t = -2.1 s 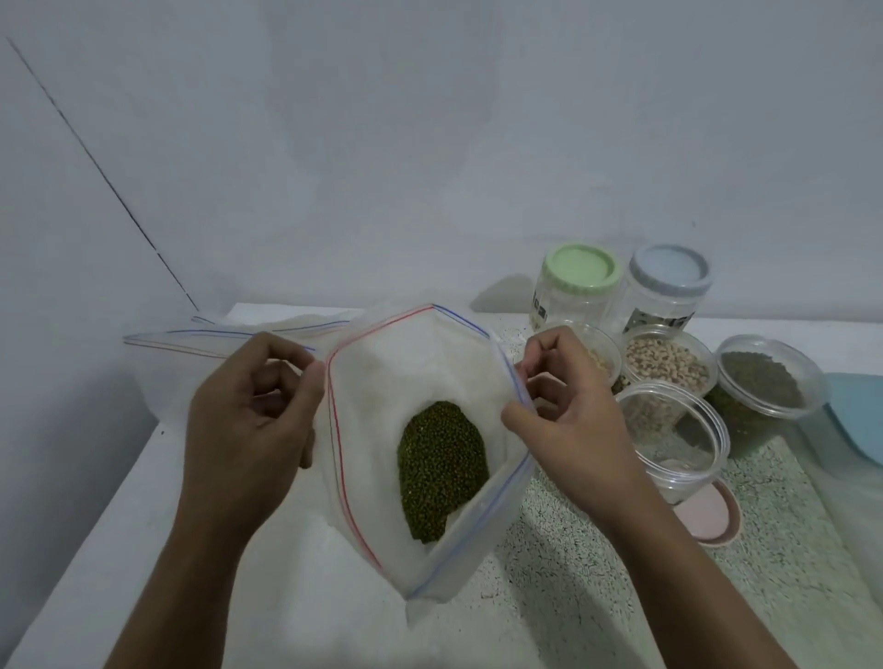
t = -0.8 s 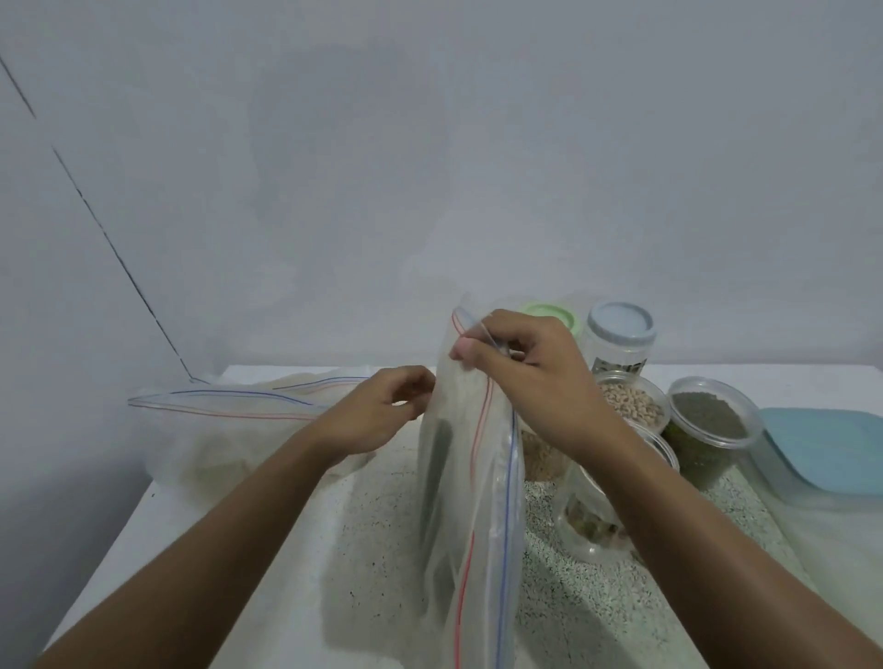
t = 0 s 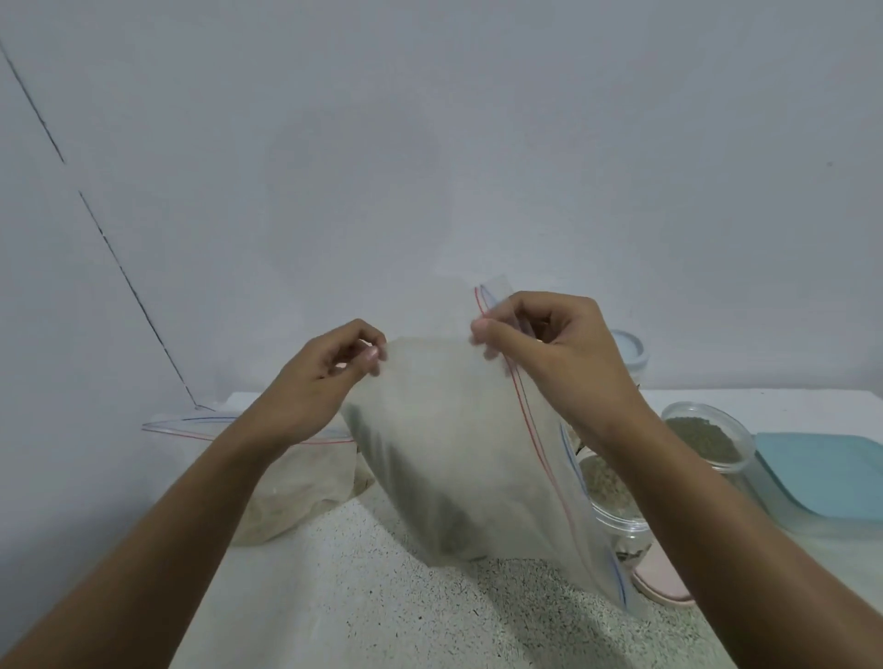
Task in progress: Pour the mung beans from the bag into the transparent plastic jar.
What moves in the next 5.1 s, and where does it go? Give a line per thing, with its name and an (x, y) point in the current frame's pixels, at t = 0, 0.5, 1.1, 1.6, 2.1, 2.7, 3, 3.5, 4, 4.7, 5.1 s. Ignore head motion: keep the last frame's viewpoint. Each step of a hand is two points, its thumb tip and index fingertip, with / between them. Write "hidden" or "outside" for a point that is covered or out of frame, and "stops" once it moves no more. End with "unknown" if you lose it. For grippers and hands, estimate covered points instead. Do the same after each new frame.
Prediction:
clear zip bag of mung beans: (476, 448) (478, 454) (471, 381) (499, 294) (524, 281) (541, 292) (555, 292) stops
left hand: (375, 350)/(387, 358) (355, 391)/(358, 391) (338, 298)/(348, 302) (348, 166)/(364, 160) (383, 129)/(408, 125) (418, 118)/(451, 115) (439, 108)/(472, 104) (455, 108)/(489, 104) (449, 110)/(480, 107) (446, 101)/(475, 101) (450, 99)/(484, 94)
right hand: (479, 325)/(480, 344) (508, 337)/(503, 349) (543, 271)/(537, 281) (643, 163)/(626, 179) (722, 167)/(720, 193) (760, 206)/(757, 213) (777, 219)/(774, 219) (782, 235)/(789, 239) (775, 232)/(781, 236) (768, 231)/(769, 221) (771, 236)/(770, 222)

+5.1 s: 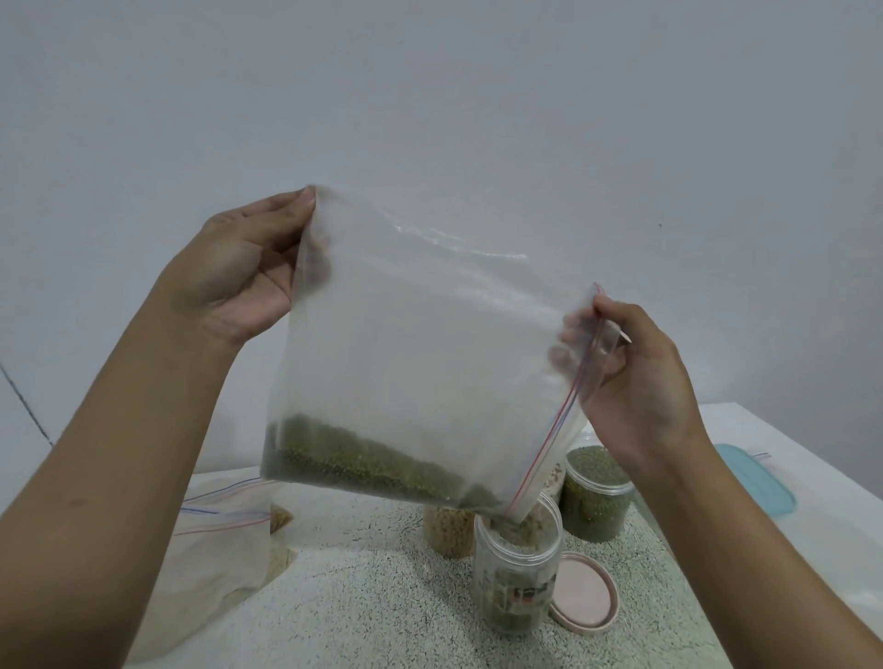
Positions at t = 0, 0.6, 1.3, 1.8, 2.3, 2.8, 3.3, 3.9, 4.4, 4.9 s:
clear zip bag of mung beans: (425, 364) (427, 359) (430, 359) (438, 359) (440, 357) (440, 359) (446, 364) (445, 364) (447, 369) (448, 370)
left hand: (316, 205)/(339, 205) (321, 195)/(342, 196) (331, 191)/(352, 193) (344, 197)/(364, 199) (346, 187)/(367, 191) (345, 193)/(366, 198) (357, 197)/(380, 201) (360, 194)/(384, 199) stops
right hand: (585, 301)/(580, 291) (591, 300)/(586, 293) (596, 302)/(591, 292) (601, 305)/(597, 300) (606, 304)/(602, 295) (601, 302)/(596, 294) (604, 305)/(602, 298) (604, 308)/(603, 298) (609, 310)/(607, 303) (612, 313)/(608, 305)

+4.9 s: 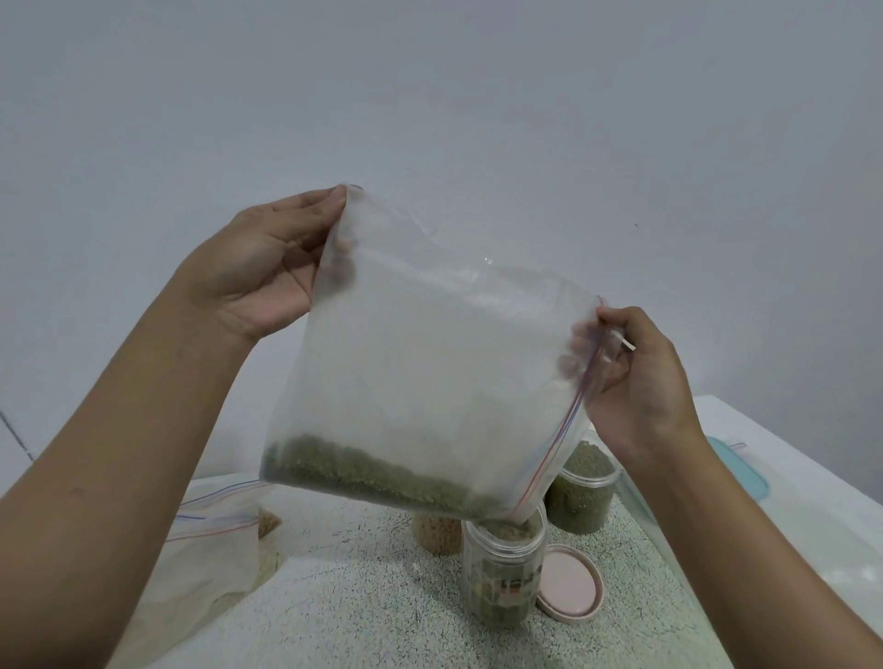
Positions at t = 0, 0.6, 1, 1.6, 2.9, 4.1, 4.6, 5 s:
left hand: (347, 200)/(370, 202) (350, 201)/(372, 203) (351, 203)/(376, 204) (351, 193)/(375, 192) (359, 173)/(382, 176) (353, 172)/(377, 177) (360, 173)/(378, 175) (362, 173)/(381, 175)

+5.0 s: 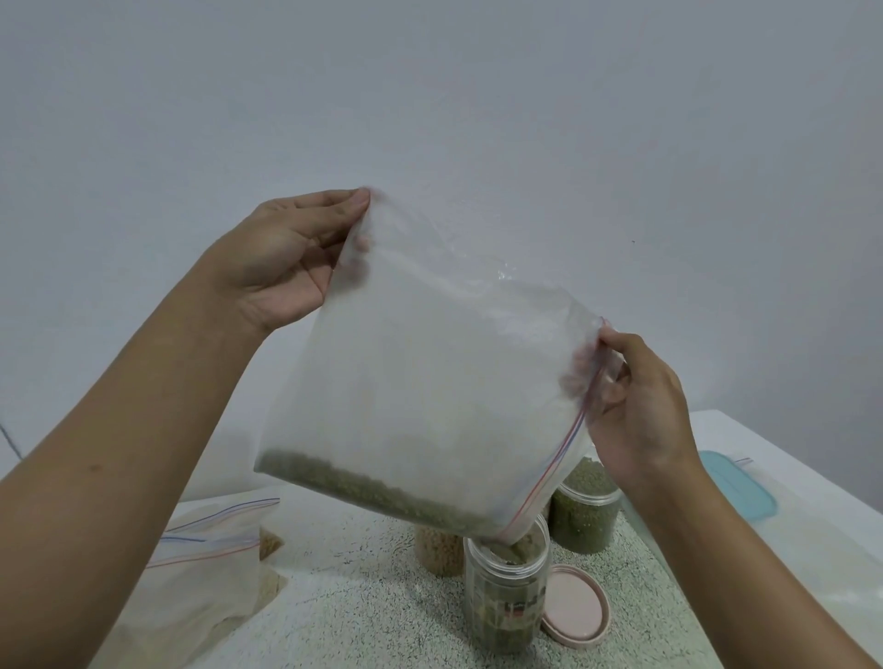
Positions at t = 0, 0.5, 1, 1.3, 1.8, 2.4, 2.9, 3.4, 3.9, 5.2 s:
clear zip bag of mung beans: (433, 383) (433, 380) (432, 381) (437, 383) (440, 384) (444, 390) (431, 395) (426, 400) (417, 393) (440, 396)
left hand: (364, 200)/(382, 201) (365, 199)/(382, 200) (366, 197)/(383, 199) (370, 206)/(387, 206) (379, 202)/(395, 207) (393, 215)/(412, 218) (384, 216)/(402, 218) (353, 228)/(352, 241) (380, 186)/(376, 203) (446, 199)/(438, 211)
right hand: (594, 329)/(593, 326) (587, 330)/(601, 340) (584, 337)/(590, 351) (594, 336)/(612, 350) (593, 338)/(612, 351) (581, 354)/(599, 369) (552, 363)/(563, 378) (544, 391)/(558, 371) (555, 378)/(566, 375) (561, 389)/(570, 389)

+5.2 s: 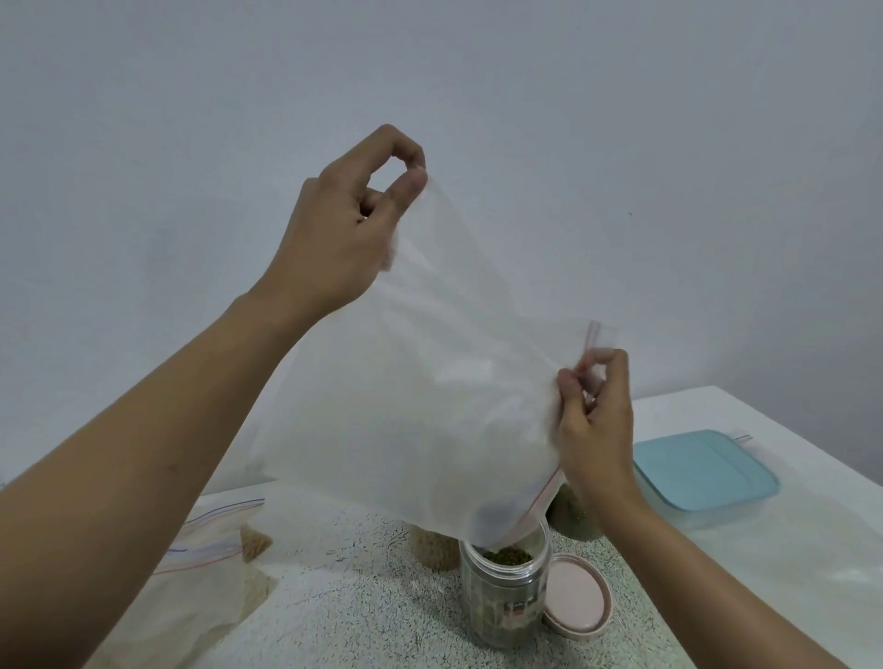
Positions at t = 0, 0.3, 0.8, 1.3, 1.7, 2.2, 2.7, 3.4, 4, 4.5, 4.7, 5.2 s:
clear zip bag of mung beans: (425, 389) (428, 398) (435, 405) (448, 381) (439, 379) (431, 403) (420, 414) (432, 404) (444, 387) (415, 411) (405, 417) (411, 427)
left hand: (422, 166)/(415, 181) (392, 189)/(404, 212) (354, 397)/(365, 409) (389, 340)/(384, 368) (385, 317)/(379, 344) (345, 373)/(349, 393) (328, 414)/(313, 438) (336, 391)/(334, 411) (386, 353)/(376, 379) (322, 453)/(315, 480) (332, 474)/(309, 511) (336, 466)/(316, 507)
right hand: (556, 376)/(567, 376) (558, 381)/(566, 382) (565, 383)/(573, 385) (569, 370)/(575, 372) (558, 367)/(562, 369) (551, 364)/(555, 365) (538, 349)/(541, 349) (557, 350)/(559, 350) (562, 364)/(560, 368) (521, 342)/(521, 348) (490, 316)/(492, 321) (482, 314)/(481, 320)

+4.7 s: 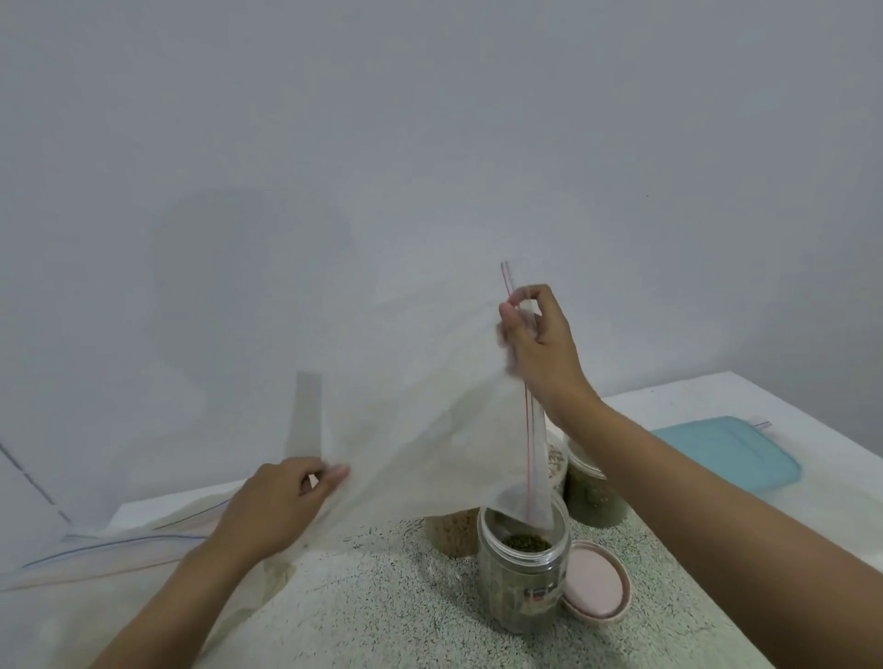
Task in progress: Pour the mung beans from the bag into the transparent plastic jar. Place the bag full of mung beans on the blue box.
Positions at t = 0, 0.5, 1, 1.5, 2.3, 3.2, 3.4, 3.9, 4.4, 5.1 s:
clear zip bag of mung beans: (421, 407) (427, 417) (466, 403) (491, 374) (490, 385) (480, 395) (478, 396) (451, 406) (423, 441) (518, 454)
left hand: (348, 464)/(326, 501) (352, 457)/(333, 497) (340, 430)/(343, 447) (357, 316)/(373, 323) (368, 296)/(384, 314) (398, 385)/(391, 368) (375, 383)/(377, 391) (344, 457)/(324, 441) (341, 458)/(330, 439) (482, 319)/(460, 337)
right hand: (506, 303)/(509, 308) (499, 300)/(498, 306) (574, 333)/(570, 338) (611, 374)/(593, 382) (592, 353)/(594, 362) (603, 351)/(596, 354) (600, 347)/(596, 352) (539, 327)/(543, 316) (481, 317)/(476, 316) (511, 362)/(503, 311)

